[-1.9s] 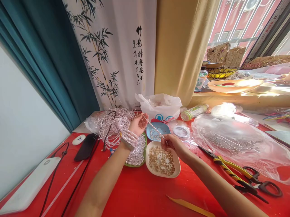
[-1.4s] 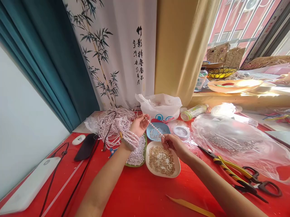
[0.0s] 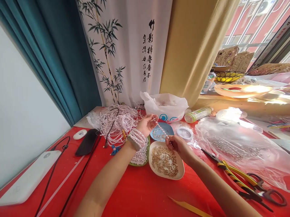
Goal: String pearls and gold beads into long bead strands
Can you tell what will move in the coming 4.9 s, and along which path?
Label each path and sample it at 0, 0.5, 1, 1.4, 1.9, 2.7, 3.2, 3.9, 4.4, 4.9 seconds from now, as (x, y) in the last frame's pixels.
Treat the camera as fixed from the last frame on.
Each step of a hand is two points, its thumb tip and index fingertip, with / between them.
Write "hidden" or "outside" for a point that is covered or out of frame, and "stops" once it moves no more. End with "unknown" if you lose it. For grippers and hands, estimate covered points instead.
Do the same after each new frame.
pearl and gold bead strand: (162, 130) (163, 130) (164, 130) (166, 132) (166, 133) (170, 136) (171, 137) (174, 142) (175, 144) (179, 149)
left hand: (153, 116)/(153, 115) (155, 118)/(155, 117) (157, 119)/(157, 119) (159, 119)/(158, 119) (160, 121)/(160, 121) (164, 122)/(162, 123) (166, 124)/(164, 125) (167, 125)/(165, 126) (169, 125)/(166, 127) (171, 126)/(167, 127)
right hand: (169, 139)/(170, 146) (171, 139)/(171, 146) (170, 139)/(170, 144) (170, 138)/(169, 144) (170, 139)/(169, 144) (171, 137)/(168, 142) (171, 138)/(169, 143) (171, 135)/(168, 143) (171, 133)/(170, 144) (171, 133)/(172, 145)

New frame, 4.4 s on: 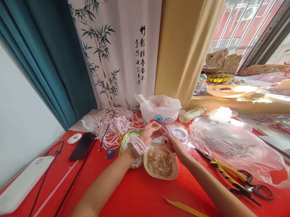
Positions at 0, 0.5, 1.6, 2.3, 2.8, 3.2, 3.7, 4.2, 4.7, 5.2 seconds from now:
pearl and gold bead strand: (169, 145) (172, 149) (173, 147) (175, 148) (171, 141) (173, 142) (173, 141) (176, 141) (172, 140) (170, 140)
left hand: (162, 126)/(159, 128) (164, 127)/(160, 128) (170, 138)/(167, 138) (170, 139)/(169, 135) (153, 132)/(155, 132) (156, 129)/(158, 130) (158, 132)/(159, 134) (163, 128)/(162, 129) (157, 127)/(157, 126) (158, 127)/(157, 127)
right hand: (164, 134)/(164, 145) (165, 133)/(166, 145) (168, 133)/(165, 130) (176, 127)/(174, 127) (170, 123)/(171, 128) (169, 126)/(170, 129) (169, 126)/(169, 129) (169, 127)/(169, 130) (168, 131)/(167, 132) (172, 131)/(171, 132)

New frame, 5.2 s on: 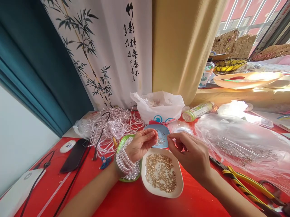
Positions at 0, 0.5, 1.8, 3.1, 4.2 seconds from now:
pearl and gold bead strand: (170, 151) (170, 150) (163, 155) (162, 154) (167, 150)
left hand: (155, 134)/(155, 133) (154, 134)/(154, 132) (136, 142)/(138, 141) (136, 149)/(138, 149) (126, 149)/(129, 148)
right hand: (171, 139)/(171, 141) (170, 139)/(169, 141) (163, 136)/(163, 139) (162, 138)/(160, 141) (164, 135)/(163, 138)

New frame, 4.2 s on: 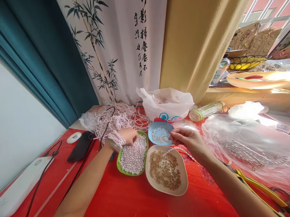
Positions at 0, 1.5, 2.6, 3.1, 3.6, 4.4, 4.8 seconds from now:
pearl and gold bead strand: (174, 149) (176, 148) (163, 159) (163, 159) (162, 159) (162, 159) (162, 155)
left hand: (130, 145)/(133, 144) (138, 140)/(139, 140) (150, 125)/(148, 126) (151, 126)/(149, 127) (152, 127)/(149, 128) (153, 129)/(150, 130) (155, 131)/(154, 131)
right hand: (172, 133)/(170, 136) (169, 136)/(170, 140) (159, 146)/(162, 152) (159, 148)/(162, 154) (159, 149)/(162, 155) (159, 150)/(162, 155) (162, 143)/(162, 147)

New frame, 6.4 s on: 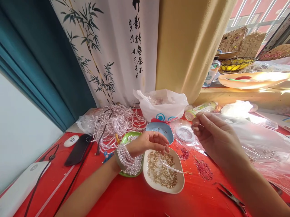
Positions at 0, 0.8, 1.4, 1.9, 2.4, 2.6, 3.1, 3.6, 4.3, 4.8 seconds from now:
pearl and gold bead strand: (171, 168) (157, 142) (150, 144) (144, 152) (143, 152) (143, 152) (143, 152) (144, 152) (143, 152) (162, 141)
left hand: (167, 150)/(167, 144) (161, 135)/(162, 136) (161, 136)/(161, 138) (161, 138)/(161, 138) (161, 137)/(162, 137) (161, 137)/(162, 137) (161, 138)/(163, 137) (161, 139)/(164, 138) (163, 140)/(164, 138) (166, 142)/(164, 139)
right hand: (200, 116)/(198, 118) (207, 114)/(205, 117) (196, 125)/(195, 128) (180, 142)/(177, 143) (180, 142)/(177, 144) (180, 141)/(177, 143) (180, 141)/(176, 143) (179, 141)/(175, 143) (176, 143)/(172, 145) (176, 141)/(173, 144)

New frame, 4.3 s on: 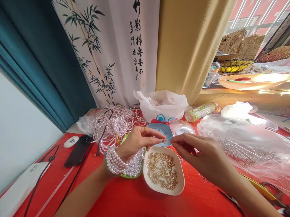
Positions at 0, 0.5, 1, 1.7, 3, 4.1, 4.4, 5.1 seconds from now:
pearl and gold bead strand: (144, 153) (162, 142) (163, 143) (163, 143) (163, 140) (159, 153) (160, 146) (162, 141)
left hand: (163, 141)/(164, 139) (166, 143)/(164, 140) (166, 144)/(165, 140) (167, 145)/(166, 143) (166, 142)/(162, 138) (162, 137)/(162, 139) (158, 137)/(157, 140) (158, 140)/(161, 132)
right hand: (177, 144)/(172, 146) (177, 143)/(173, 145) (175, 145)/(171, 148) (178, 146)/(174, 149) (174, 143)/(170, 145) (178, 134)/(176, 136) (180, 124)/(178, 126) (169, 119)/(168, 120)

